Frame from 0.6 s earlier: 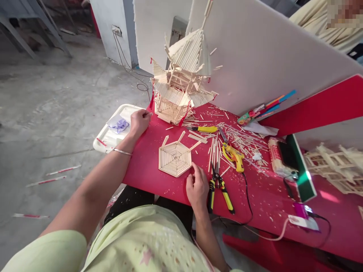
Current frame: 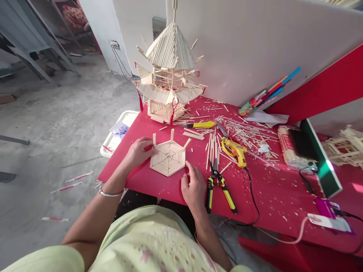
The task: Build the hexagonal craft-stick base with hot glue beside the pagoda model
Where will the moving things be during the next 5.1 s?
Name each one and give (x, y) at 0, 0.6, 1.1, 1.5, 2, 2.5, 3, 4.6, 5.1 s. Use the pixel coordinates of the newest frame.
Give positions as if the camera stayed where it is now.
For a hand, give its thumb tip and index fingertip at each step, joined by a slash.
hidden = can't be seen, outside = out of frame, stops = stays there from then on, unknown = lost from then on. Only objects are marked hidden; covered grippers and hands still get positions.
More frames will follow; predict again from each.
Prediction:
hexagonal craft-stick base: (168, 158) (168, 158) (167, 158) (173, 162) stops
yellow hot glue gun: (236, 150) (236, 150) (236, 150) (236, 150) (236, 150) (236, 150) (236, 150) hidden (211, 186)
short wooden stick post: (193, 136) (193, 136) (193, 136) (193, 136) (193, 136) (193, 136) (195, 135) (149, 151) (145, 151)
left hand: (158, 149)/(156, 147) (155, 150)/(153, 147) (155, 157)/(153, 152) (160, 153)/(162, 150) (159, 159)/(161, 154) (159, 157)/(160, 154) (158, 157)/(159, 153) (154, 153)/(153, 153) (148, 152)/(148, 151)
right hand: (188, 175)/(186, 161) (187, 175)/(185, 162) (207, 185)/(208, 171) (213, 165)/(213, 158) (196, 138)/(197, 137) (201, 141)/(198, 141) (202, 140)/(199, 137) unknown

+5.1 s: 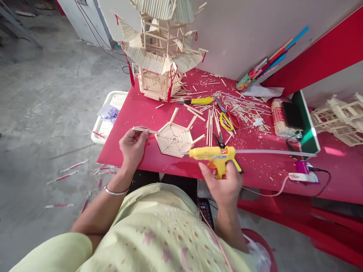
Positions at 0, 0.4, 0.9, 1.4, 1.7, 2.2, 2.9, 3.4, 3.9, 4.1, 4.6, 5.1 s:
yellow hot glue gun: (214, 157) (181, 143) (177, 138) (174, 138) (175, 139) (176, 138) (176, 137) (175, 137) (174, 138) (176, 138) (258, 142) (250, 144)
short wooden stick post: (144, 130) (141, 132) (143, 129) (144, 130) (143, 130) (143, 130) (143, 130) (143, 130) (142, 130) (142, 130) (144, 126) (153, 124)
left hand: (148, 130)/(147, 130) (144, 132)/(143, 132) (145, 129)/(145, 130) (146, 129)/(145, 130) (146, 129)/(145, 130) (146, 130)/(145, 130) (145, 130)/(145, 130) (145, 130)/(144, 130) (145, 130)/(144, 130) (144, 130)/(144, 130) (148, 127)/(146, 127) (156, 126)/(157, 126)
right hand: (202, 164)/(214, 159) (179, 150)/(186, 146) (177, 145)/(182, 140) (177, 145)/(181, 141) (179, 146)/(181, 143) (180, 145)/(182, 141) (180, 146)/(182, 140) (180, 145)/(181, 140) (179, 147)/(180, 139) (176, 145)/(182, 140) (258, 145)/(252, 152) (251, 146)/(250, 142)

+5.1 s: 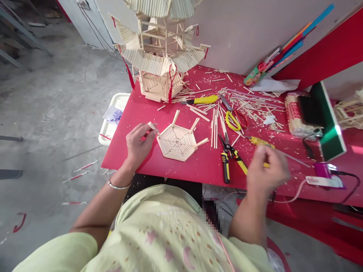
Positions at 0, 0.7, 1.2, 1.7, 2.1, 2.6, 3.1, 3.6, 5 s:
short wooden stick post: (154, 128) (157, 130) (158, 130) (158, 131) (157, 130) (159, 129) (159, 129) (162, 131) (163, 130)
left hand: (156, 130)/(157, 130) (160, 133)/(162, 131) (159, 133)/(162, 131) (159, 133)/(160, 134) (159, 132)/(160, 133) (160, 133)/(163, 131) (161, 140)/(160, 132) (161, 144)/(161, 137) (160, 143)/(160, 139)
right hand: (260, 149)/(259, 145) (165, 138)/(160, 132) (163, 137)/(159, 133) (161, 139)/(158, 132) (162, 139)/(157, 133) (163, 132)/(159, 122) (157, 131)/(154, 129) (156, 133)/(159, 130) (156, 134)/(161, 132)

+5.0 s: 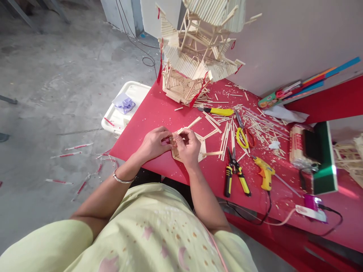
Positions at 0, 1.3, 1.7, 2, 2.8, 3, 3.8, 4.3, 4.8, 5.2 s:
left hand: (173, 144)/(173, 140) (174, 139)/(177, 136) (174, 138)/(177, 138) (174, 138)/(178, 138) (172, 138)/(177, 138) (172, 138)/(177, 139) (168, 137)/(175, 138) stops
right hand: (175, 134)/(178, 133) (179, 139)/(175, 133) (178, 139)/(174, 132) (178, 140)/(173, 132) (176, 139)/(174, 133) (177, 139)/(173, 134) (176, 140)/(174, 138) stops

